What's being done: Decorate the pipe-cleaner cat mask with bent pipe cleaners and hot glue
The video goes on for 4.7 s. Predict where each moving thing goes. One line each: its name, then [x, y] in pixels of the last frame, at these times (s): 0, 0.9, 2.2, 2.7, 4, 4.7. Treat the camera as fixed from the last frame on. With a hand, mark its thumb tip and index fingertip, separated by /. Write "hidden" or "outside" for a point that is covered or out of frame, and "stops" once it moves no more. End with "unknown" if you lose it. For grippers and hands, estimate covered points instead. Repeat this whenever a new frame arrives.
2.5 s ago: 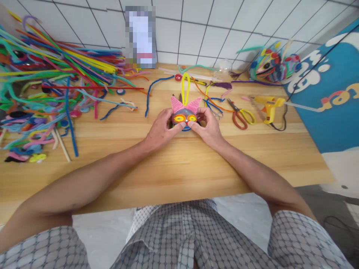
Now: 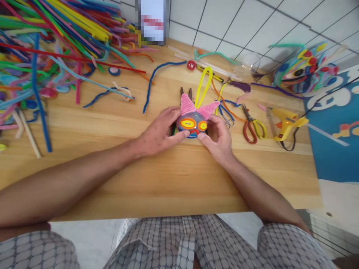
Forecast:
left hand: [188, 133]/[190, 119] [188, 133]/[187, 119] [187, 129]/[185, 120] [188, 129]/[183, 122] stops
right hand: [196, 136]/[203, 118] [184, 157]/[180, 148] [197, 131]/[202, 113] stops

